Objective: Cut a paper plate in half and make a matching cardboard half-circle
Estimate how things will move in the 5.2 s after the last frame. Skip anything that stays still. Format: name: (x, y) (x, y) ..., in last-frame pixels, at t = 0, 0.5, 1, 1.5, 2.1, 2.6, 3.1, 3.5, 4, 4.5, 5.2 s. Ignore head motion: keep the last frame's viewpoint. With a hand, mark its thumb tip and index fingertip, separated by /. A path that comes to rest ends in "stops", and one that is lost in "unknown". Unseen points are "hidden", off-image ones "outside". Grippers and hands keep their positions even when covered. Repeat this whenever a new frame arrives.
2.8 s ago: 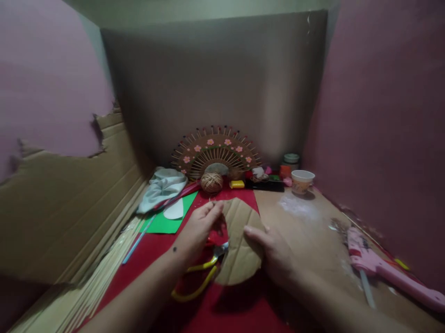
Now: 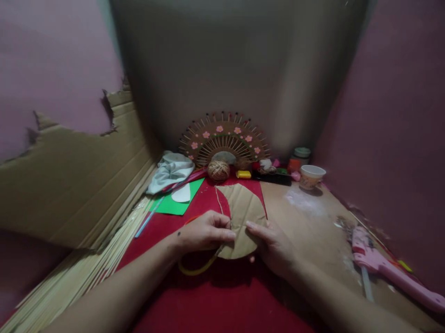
brown cardboard cutout: (243, 219) (249, 212) (263, 206) (267, 204) (273, 200) (260, 208) (296, 184) (297, 186) (283, 191) stops
scissors with yellow and red handles: (207, 259) (207, 259) (207, 259) (218, 240) (211, 201) (211, 207) (220, 214) (233, 230) (233, 234) stops
left hand: (239, 238)/(237, 241) (236, 235)/(231, 240) (196, 252)/(200, 236) (198, 253)/(209, 236) (211, 219)/(209, 206) (232, 218)/(223, 196) (222, 232)/(227, 216) (234, 238)/(241, 228) (233, 244)/(238, 233) (234, 243)/(237, 233) (226, 241)/(228, 237)
right hand: (247, 224)/(234, 223) (248, 222)/(237, 222) (254, 212)/(252, 219) (259, 213)/(259, 219) (262, 210)/(258, 213) (248, 224)/(239, 217) (272, 201)/(273, 200) (272, 200)/(272, 200) (262, 207)/(260, 200) (259, 207)/(257, 206) (257, 209)/(255, 205)

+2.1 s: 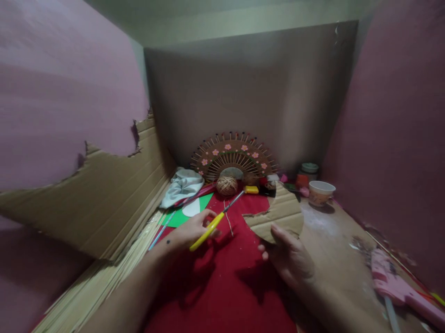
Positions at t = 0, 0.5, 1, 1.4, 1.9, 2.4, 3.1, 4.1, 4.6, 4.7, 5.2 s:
brown cardboard cutout: (280, 216) (268, 224) (301, 201) (303, 203) (290, 208) (289, 210) (290, 211) (287, 211) (283, 211) (281, 212) (278, 217)
scissors with yellow and red handles: (220, 216) (221, 223) (229, 229) (241, 246) (241, 250) (240, 250) (239, 251) stops
left hand: (220, 234)/(218, 221) (240, 234)/(231, 211) (231, 248)/(236, 231) (242, 255)/(249, 244) (242, 261)/(247, 250) (243, 260)/(246, 250) (235, 258)/(236, 254) (231, 258)/(232, 258) (230, 260)/(233, 257) (229, 262)/(234, 255) (227, 256)/(230, 253)
right hand: (270, 227)/(266, 229) (256, 240)/(247, 233) (279, 218)/(280, 217) (279, 216)/(280, 217) (269, 223)/(267, 217) (266, 224)/(264, 222) (265, 225)/(262, 221) (266, 226)/(264, 226) (277, 218)/(282, 207) (275, 220)/(279, 210) (271, 223)/(272, 211)

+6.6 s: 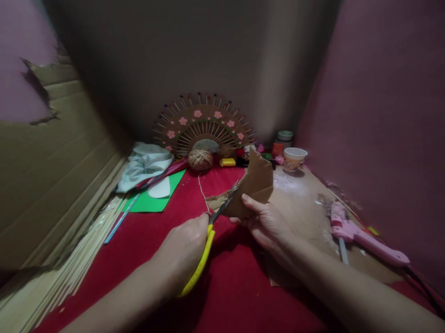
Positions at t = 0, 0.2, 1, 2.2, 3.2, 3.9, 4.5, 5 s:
brown cardboard cutout: (252, 188) (251, 188) (249, 189) (248, 189) (245, 196) (244, 197) (242, 201) (239, 206)
left hand: (207, 233)/(211, 230) (202, 235)/(205, 235) (204, 234)/(206, 231) (208, 235)/(211, 227) (207, 226)/(205, 225) (202, 233)/(205, 224) (203, 229)/(205, 224) (210, 236)/(209, 221)
right hand: (244, 196)/(243, 184) (243, 197)/(242, 185) (258, 179)/(255, 178) (259, 181)/(254, 178) (254, 187)/(247, 186) (253, 187)/(247, 186) (257, 181)/(254, 180) (253, 187)/(249, 186)

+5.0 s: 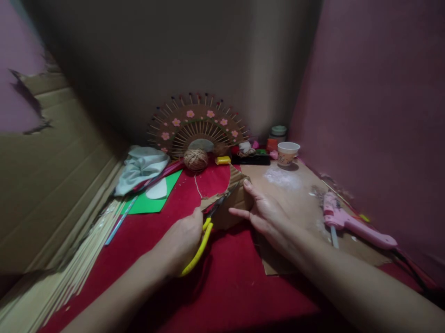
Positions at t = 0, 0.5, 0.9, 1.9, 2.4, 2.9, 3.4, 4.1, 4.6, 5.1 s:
brown cardboard cutout: (232, 202) (230, 203) (230, 205) (229, 203) (229, 206) (228, 207) (228, 210) stops
left hand: (207, 232)/(206, 218) (201, 226)/(203, 216) (198, 228)/(199, 224) unknown
right hand: (245, 183)/(242, 182) (244, 184)/(241, 184) (242, 186)/(241, 184) (243, 183)/(238, 183) (242, 187)/(236, 187) (241, 187)/(235, 187) (239, 188)/(232, 189) (238, 190)/(234, 191) stops

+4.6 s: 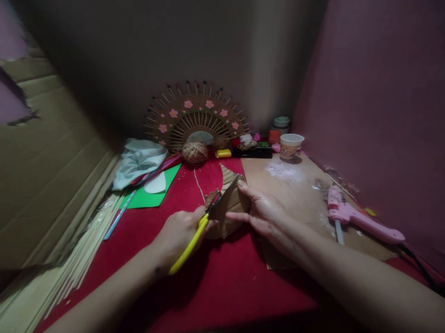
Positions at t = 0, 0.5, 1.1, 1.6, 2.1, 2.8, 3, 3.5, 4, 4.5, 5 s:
brown cardboard cutout: (229, 206) (228, 206) (226, 211) (224, 206) (233, 193) (235, 194) (235, 193) (235, 193) (233, 198) stops
scissors with yellow and red handles: (205, 218) (205, 216) (189, 198) (192, 197) (196, 204) (204, 216) (203, 215) (203, 212) (205, 215) (205, 216) (196, 206)
left hand: (213, 221)/(209, 222) (214, 222)/(212, 219) (206, 205)/(204, 216) (208, 216)/(210, 197) (198, 211)/(202, 196) (191, 219)/(202, 197) (196, 219)/(203, 202) (200, 215)/(202, 195) (198, 221)/(204, 198) (200, 221)/(203, 208) (201, 218)/(208, 195)
right hand: (239, 182)/(234, 184) (238, 183)/(232, 187) (239, 182)/(236, 182) (236, 185)/(233, 185) (246, 173)/(243, 175) stops

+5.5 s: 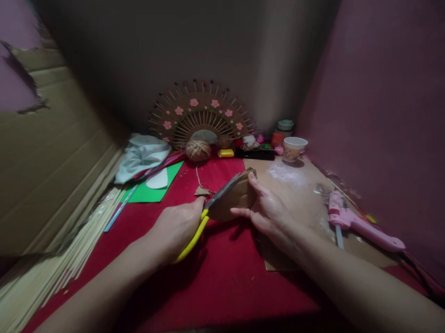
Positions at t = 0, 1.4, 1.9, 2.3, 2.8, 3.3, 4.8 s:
brown cardboard cutout: (234, 199) (231, 199) (230, 197) (236, 192) (236, 194) (235, 190) (223, 208)
scissors with yellow and red handles: (205, 213) (184, 187) (189, 191) (201, 208) (203, 211) (195, 197) (190, 191)
left hand: (203, 220)/(206, 203) (202, 191)/(205, 188) (208, 203)/(204, 189) (203, 212)/(209, 196) (204, 213)/(208, 202) (201, 206)/(201, 194) (209, 197)/(208, 195)
right hand: (249, 175)/(243, 179) (249, 175)/(242, 178) (240, 184)/(238, 181) (252, 173)/(248, 173) (250, 175)/(246, 175) (252, 173)/(248, 172) (236, 190)/(228, 188)

